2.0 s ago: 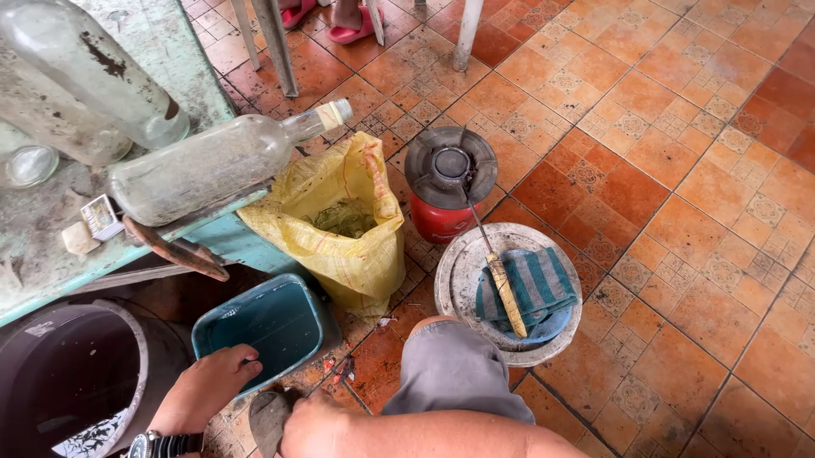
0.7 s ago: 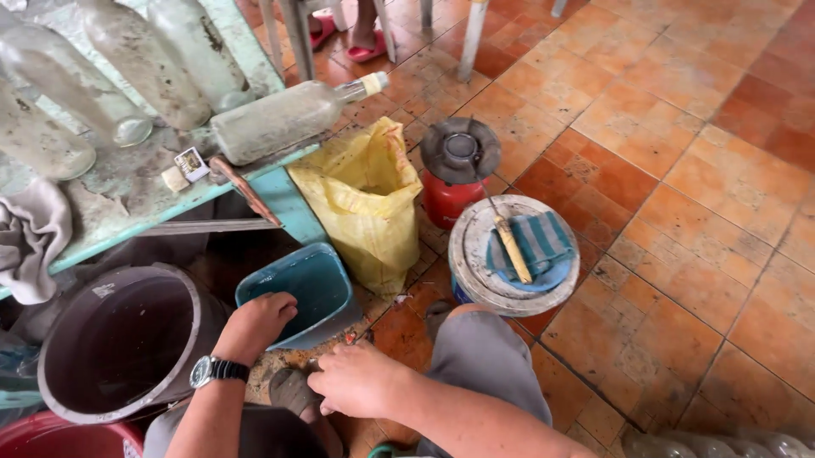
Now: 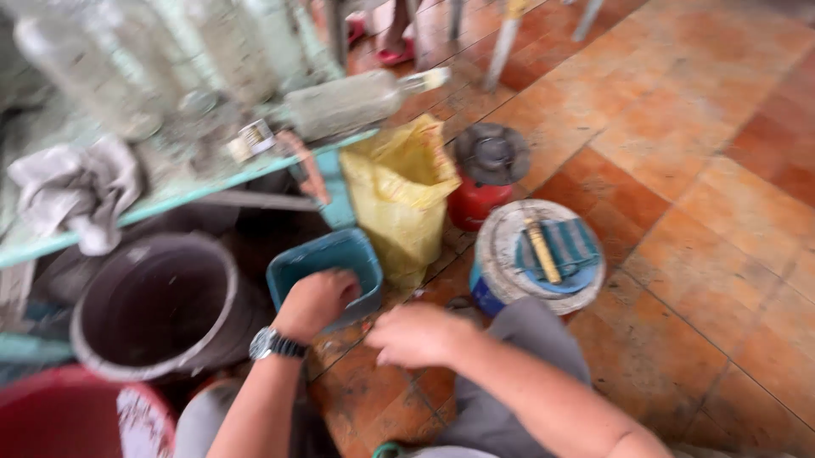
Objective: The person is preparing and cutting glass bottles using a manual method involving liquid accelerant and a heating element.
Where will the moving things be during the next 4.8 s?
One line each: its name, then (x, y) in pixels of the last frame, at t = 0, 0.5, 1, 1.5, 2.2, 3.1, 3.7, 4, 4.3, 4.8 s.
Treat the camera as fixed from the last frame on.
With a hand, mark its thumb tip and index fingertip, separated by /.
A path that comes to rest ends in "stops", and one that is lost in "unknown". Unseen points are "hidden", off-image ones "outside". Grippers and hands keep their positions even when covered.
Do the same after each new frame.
left hand: (355, 292)/(349, 293) (312, 232)/(297, 253) (335, 284)/(327, 288) (337, 295)/(325, 297) (341, 300)/(328, 302) (329, 277)/(320, 278) (332, 303)/(319, 307) (330, 300)/(316, 304) (327, 301)/(311, 307) (298, 296)/(303, 309)
right hand: (374, 362)/(383, 350) (401, 233)/(424, 243) (389, 251)/(400, 243) (418, 237)/(409, 234) (405, 265)/(403, 247) (397, 271)/(396, 254) (402, 271)/(401, 254) (401, 271)/(399, 255) (401, 272)/(398, 257) (395, 275)/(390, 257)

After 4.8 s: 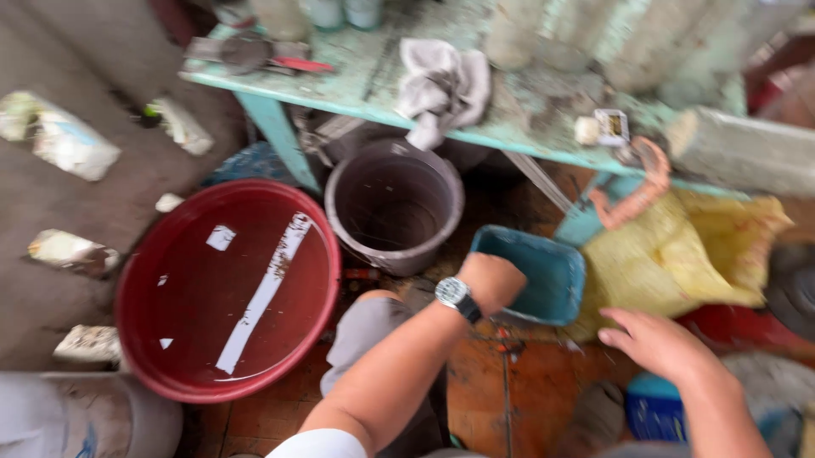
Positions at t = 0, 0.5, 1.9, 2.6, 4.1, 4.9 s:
white Zonrox bleach bottle: hidden hidden outside outside (532, 363) (531, 359)
small blue bottle cap: hidden hidden hidden outside (503, 334) (509, 327)
left hand: (503, 285)/(499, 298) (472, 246)/(480, 254) outside outside (525, 344)/(497, 329) (516, 315)/(491, 324)
right hand: (602, 336)/(603, 311) (633, 330)/(630, 308) (599, 353)/(599, 334) (593, 354)/(593, 333) (532, 407)/(553, 354) (532, 399)/(551, 355)

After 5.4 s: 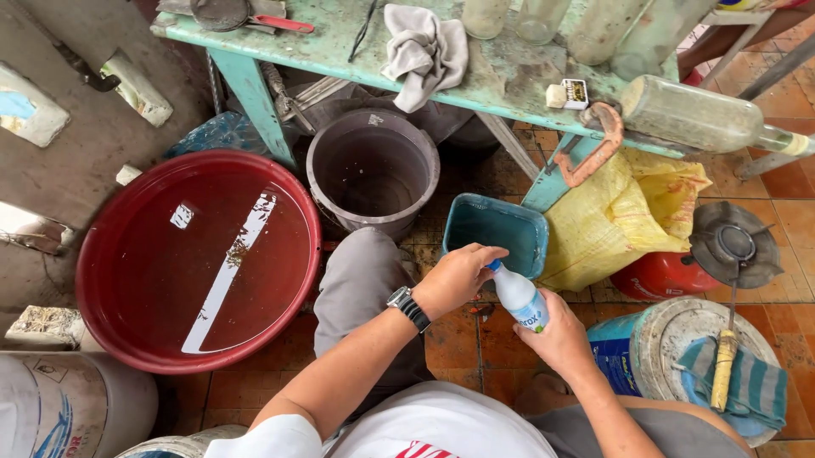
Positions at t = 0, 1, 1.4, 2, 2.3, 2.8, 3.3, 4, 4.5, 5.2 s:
white Zonrox bleach bottle: (520, 296) (521, 249) (548, 254) (415, 167) (411, 176) (414, 159) (284, 190) (290, 246) (213, 262) (67, 287)
small blue bottle cap: (493, 265) (432, 213) (452, 219) (434, 200) (417, 196) (369, 187) hidden hidden (316, 237) hidden
left hand: (489, 272)/(505, 252) (420, 204)/(431, 198) (443, 205)/(455, 205) (434, 199)/(444, 195) (416, 198)/(427, 189) (369, 188)/(367, 172) (279, 239)/(273, 212) (279, 289)/(265, 245) (225, 291)/(204, 277) (97, 299)/(55, 316)
right hand: (515, 328)/(535, 292) (511, 279)/(538, 252) (527, 277)/(565, 258) (406, 194)/(428, 170) (405, 203)/(421, 180) (393, 192)/(419, 157) (284, 239)/(288, 188) (279, 220)/(267, 221) (291, 211)/(287, 213) (296, 230)/(290, 236)

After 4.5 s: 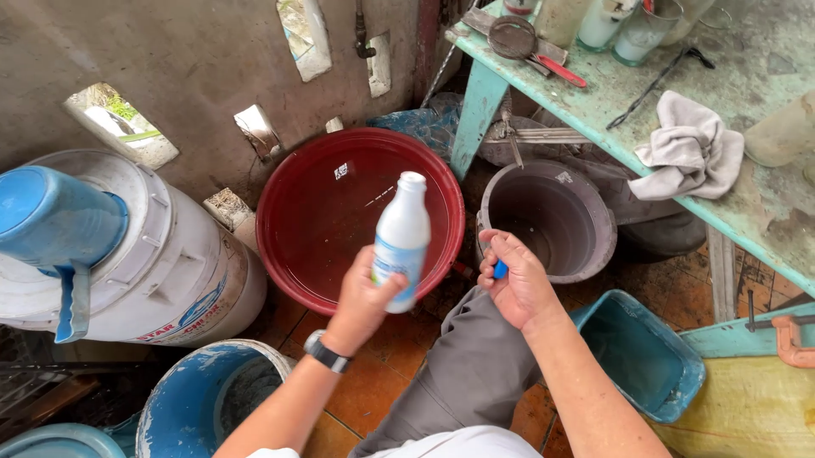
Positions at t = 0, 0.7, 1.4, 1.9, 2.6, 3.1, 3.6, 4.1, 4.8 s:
white Zonrox bleach bottle: (401, 242) (283, 199) (354, 151) (291, 217) (148, 419) outside outside (225, 350) (349, 173)
small blue bottle cap: (499, 268) hidden hidden hidden hidden hidden hidden hidden outside
left hand: (409, 274)/(392, 251) (297, 219)/(265, 216) (364, 169)/(332, 165) (307, 230)/(268, 230) (163, 435)/(117, 418) outside outside (228, 358)/(224, 357) (359, 184)/(333, 190)
right hand: (492, 235)/(484, 235) (490, 255)/(479, 256) (499, 248)/(489, 248) (505, 249)/(495, 249) (489, 275)/(481, 275) (501, 282)/(492, 286) (500, 284)/(490, 288) (526, 278)/(513, 285) (765, 436)/(737, 427)

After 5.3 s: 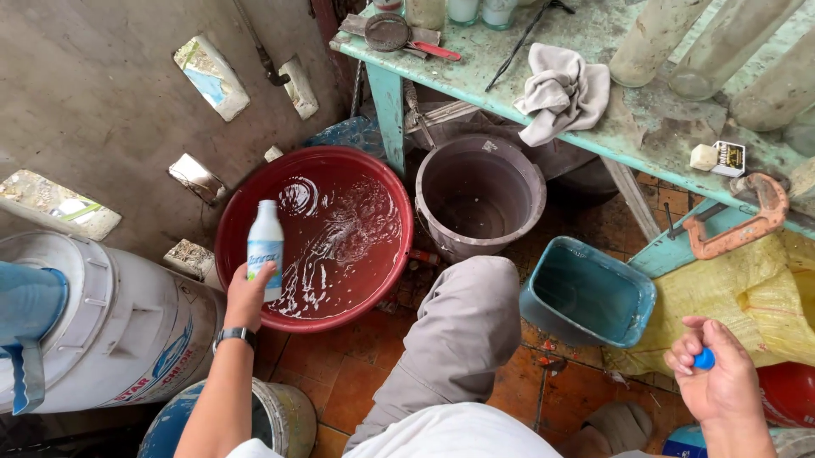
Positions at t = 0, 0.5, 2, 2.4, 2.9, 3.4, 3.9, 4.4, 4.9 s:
white Zonrox bleach bottle: (265, 249) (379, 210) (500, 210) (586, 254) (577, 232) (552, 91) (585, 223) (605, 315) (610, 322)
small blue bottle cap: (703, 359) (670, 348) (715, 366) (731, 365) (719, 358) (695, 337) (708, 311) (686, 316) (671, 315)
left hand: (274, 264)/(270, 262) (389, 228)/(366, 217) (504, 221)/(473, 201) (584, 278)/(557, 237) (582, 254)/(565, 232) (565, 138)/(541, 99) (594, 265)/(568, 220) (599, 351)/(587, 302) (594, 357)/(587, 308)
right hand: (708, 322)/(688, 322) (670, 313)/(649, 307) (721, 325)/(702, 320) (740, 326)/(718, 319) (720, 340)/(734, 323) (700, 321)/(695, 313) (708, 318)/(711, 296) (676, 326)/(696, 311) (672, 326)/(675, 312)

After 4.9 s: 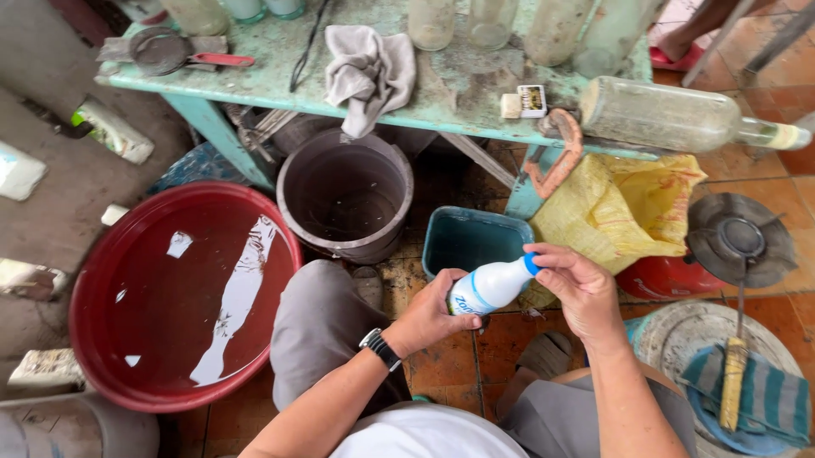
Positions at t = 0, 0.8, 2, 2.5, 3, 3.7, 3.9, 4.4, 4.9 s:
white Zonrox bleach bottle: (488, 288) (492, 292) (502, 291) (499, 290) (481, 295) outside outside outside outside
small blue bottle cap: (532, 263) (530, 268) (541, 270) (535, 267) (508, 270) outside outside outside hidden
left hand: (484, 325)/(469, 278) (486, 330)/(472, 281) (482, 331)/(475, 281) (479, 331)/(474, 280) (469, 338)/(465, 283) (264, 18)/outside (271, 8)/outside (250, 59)/(248, 66) (408, 230)/(376, 241)
right hand: (536, 273)/(535, 260) (537, 267)/(543, 266) (552, 265)/(559, 262) (550, 264)/(553, 258) (518, 275)/(527, 242) (514, 273)/(518, 243) (512, 269)/(514, 245) (501, 276)/(499, 258) (488, 290)/(504, 308)

